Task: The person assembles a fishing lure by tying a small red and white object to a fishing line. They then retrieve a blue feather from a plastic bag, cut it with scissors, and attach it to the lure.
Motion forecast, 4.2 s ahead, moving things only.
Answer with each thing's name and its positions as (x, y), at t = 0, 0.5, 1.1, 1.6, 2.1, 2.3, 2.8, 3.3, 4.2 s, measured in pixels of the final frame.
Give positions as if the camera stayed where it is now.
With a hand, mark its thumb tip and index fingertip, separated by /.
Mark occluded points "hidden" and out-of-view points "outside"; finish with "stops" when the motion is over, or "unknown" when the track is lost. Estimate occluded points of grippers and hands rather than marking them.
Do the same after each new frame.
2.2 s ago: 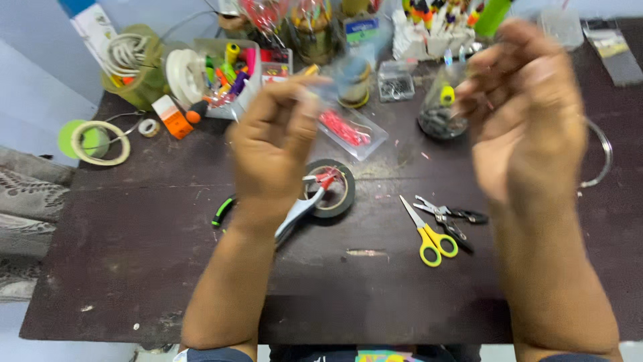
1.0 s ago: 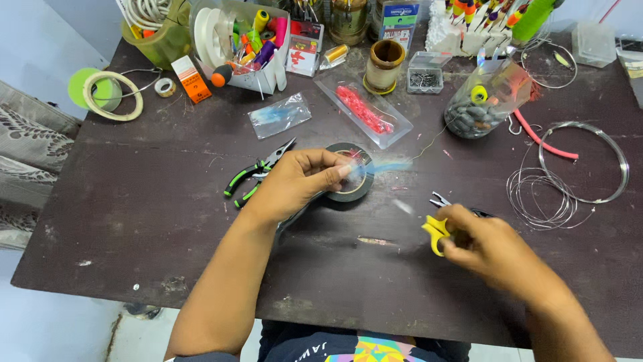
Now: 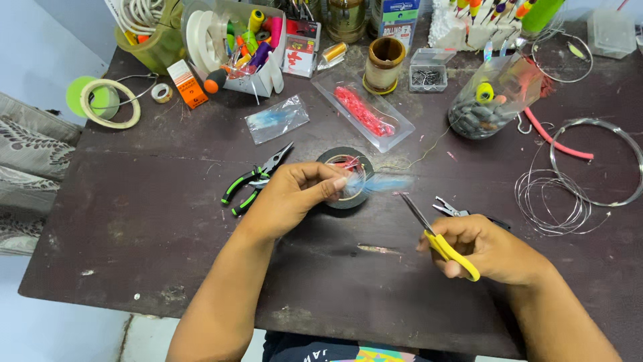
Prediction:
yellow-handled scissors: (434, 238) (425, 238) (420, 240) (498, 198) (469, 207) (453, 216) (457, 215) (458, 221) (462, 221)
blue feather: (378, 185) (382, 189) (380, 190) (383, 187) (405, 212) (397, 213) (397, 203) (393, 204) (392, 208)
left hand: (346, 181)/(349, 184) (351, 186)/(352, 190) (352, 187)/(355, 190) (350, 184)/(355, 188) (381, 208)/(381, 215) (383, 208)/(385, 209) (398, 219)/(395, 204) (405, 216)/(401, 214) (405, 220)/(405, 212)
right hand: (442, 270)/(422, 252) (425, 267)/(412, 258) (420, 268)/(409, 259) (457, 206)/(471, 191) (421, 233)/(412, 196) (411, 225)/(406, 211) (413, 211)/(412, 214) (407, 215)/(405, 216) (409, 218)/(407, 217)

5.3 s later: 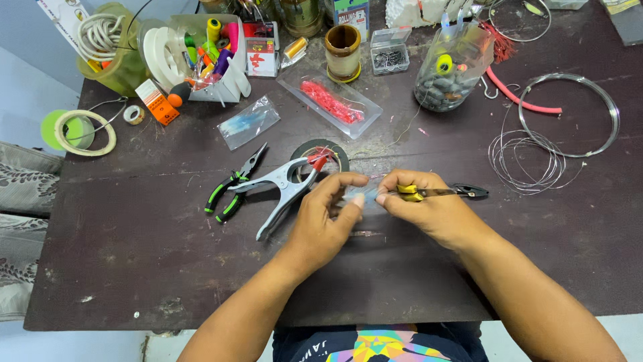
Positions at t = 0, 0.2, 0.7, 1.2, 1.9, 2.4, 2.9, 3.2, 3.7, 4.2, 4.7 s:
yellow-handled scissors: (415, 192) (411, 197) (411, 196) (410, 196) (412, 194) (413, 193) (475, 148) (402, 238) (401, 220) stops
blue feather: (366, 195) (358, 200) (358, 201) (364, 203) (363, 200) (366, 201) (373, 183) stops
left hand: (359, 199)/(366, 186) (370, 204)/(371, 197) (361, 204)/(364, 202) (377, 214)/(385, 179) (369, 204)/(373, 195) (370, 200)/(370, 195) (350, 197)/(350, 185) (347, 193)/(349, 188) (347, 194)/(347, 192) stops
right hand: (382, 200)/(378, 201) (378, 203)/(373, 202) (379, 204)/(375, 204) (373, 203)/(373, 204) (378, 202)/(378, 203) (379, 198)/(376, 201) (447, 174)/(443, 134) (400, 266)/(394, 250) (397, 246)/(398, 238) stops

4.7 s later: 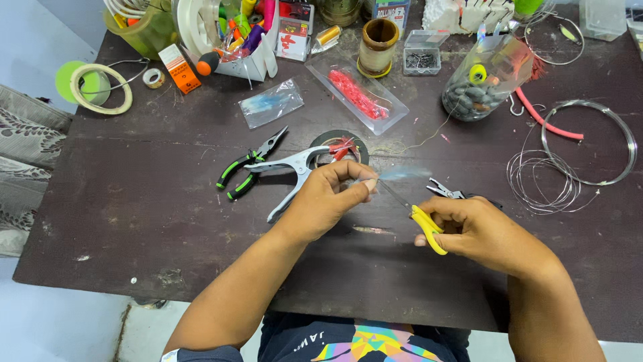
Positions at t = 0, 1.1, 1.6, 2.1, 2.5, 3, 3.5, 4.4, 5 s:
yellow-handled scissors: (421, 219) (424, 222) (440, 208) (413, 200) (420, 197) stops
blue feather: (401, 174) (404, 179) (358, 236) stops
fluffy feather stub: hidden hidden (352, 171) (342, 159) (281, 127) (234, 99) hidden hidden hidden
left hand: (373, 184)/(373, 186) (379, 190)/(378, 190) (364, 171)/(367, 168) (353, 156)/(356, 150) (291, 123)/(293, 121) (243, 92)/(244, 90) (307, 28)/(305, 29) (285, 24)/(299, 19) (281, 35)/(289, 24)
right hand: (414, 243)/(418, 234) (417, 248)/(434, 244) (427, 233)/(439, 233) (425, 223)/(422, 208) (367, 247)/(383, 242) (366, 238)/(370, 237) (364, 239)/(369, 239) stops

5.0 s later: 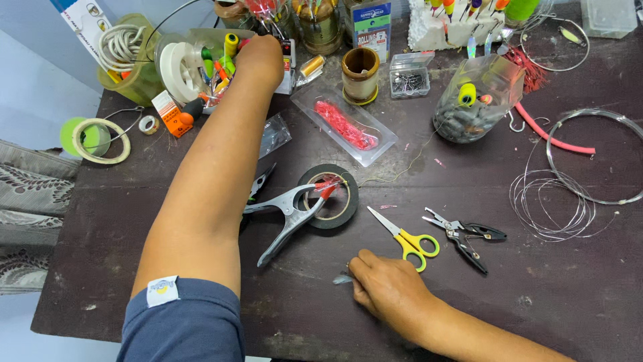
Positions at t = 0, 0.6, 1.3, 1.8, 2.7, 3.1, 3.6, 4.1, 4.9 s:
blue feather: (343, 279) (343, 280) (348, 296) (346, 285) (360, 219) (351, 216) (353, 221) (357, 226) (345, 228)
left hand: (265, 70)/(272, 58) (259, 56)/(265, 40) (344, 219)/(357, 208) (323, 210)/(334, 203) (358, 240)/(361, 240) (348, 227)/(354, 235) (353, 229)/(356, 240) (357, 236)/(356, 223) (339, 227)/(343, 236)
right hand: (358, 281)/(362, 276) (358, 279)/(364, 278) (379, 231)/(380, 230) (365, 292)/(368, 281) (365, 224)/(366, 227) (355, 223)/(355, 225) (367, 229)/(362, 215) (372, 223)/(367, 230) (367, 228)/(370, 200)

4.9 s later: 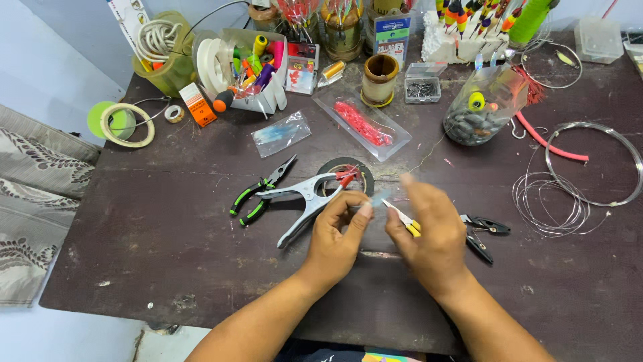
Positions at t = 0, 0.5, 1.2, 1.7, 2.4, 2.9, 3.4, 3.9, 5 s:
blue feather: (378, 200) (384, 210) (390, 215) (394, 208) (418, 177) (419, 176) (374, 203) (366, 207) (348, 213)
grey spring clamp with red tips: (311, 196) (311, 196) (311, 196) (311, 196) (315, 189) (329, 192) (354, 217) (357, 225) (347, 225)
red and white fishing lure: (350, 172) (350, 172) (350, 172) (350, 172) (350, 172) (340, 182) (359, 206) (356, 209) (349, 214)
left hand: (368, 204)/(370, 213) (374, 212)/(372, 219) (378, 216)/(378, 223) (351, 199)/(358, 207) (348, 201)/(326, 169) (356, 205)/(333, 171) (378, 233)/(361, 195) (377, 236)/(362, 200) (375, 205)/(373, 201)
right hand: (393, 205)/(401, 177) (404, 208)/(400, 194) (403, 215)/(404, 216) (415, 208)/(416, 206) (443, 183)/(445, 182) (441, 182)/(445, 181) (394, 203)/(397, 200) (387, 208)/(388, 206) (371, 206)/(373, 204)

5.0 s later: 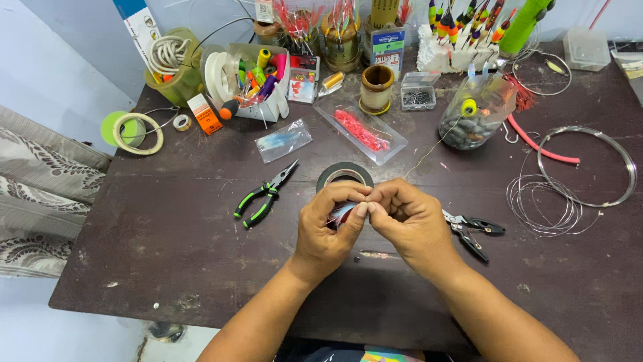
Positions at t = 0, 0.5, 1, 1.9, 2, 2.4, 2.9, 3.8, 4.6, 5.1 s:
left hand: (368, 202)/(366, 199) (364, 199)/(363, 199) (363, 199)/(361, 201) (359, 200)/(356, 204) (360, 200)/(356, 204) (361, 203)/(356, 206) (361, 202)/(355, 205) (363, 211)/(351, 198) (370, 223)/(368, 189) (361, 205)/(357, 205)

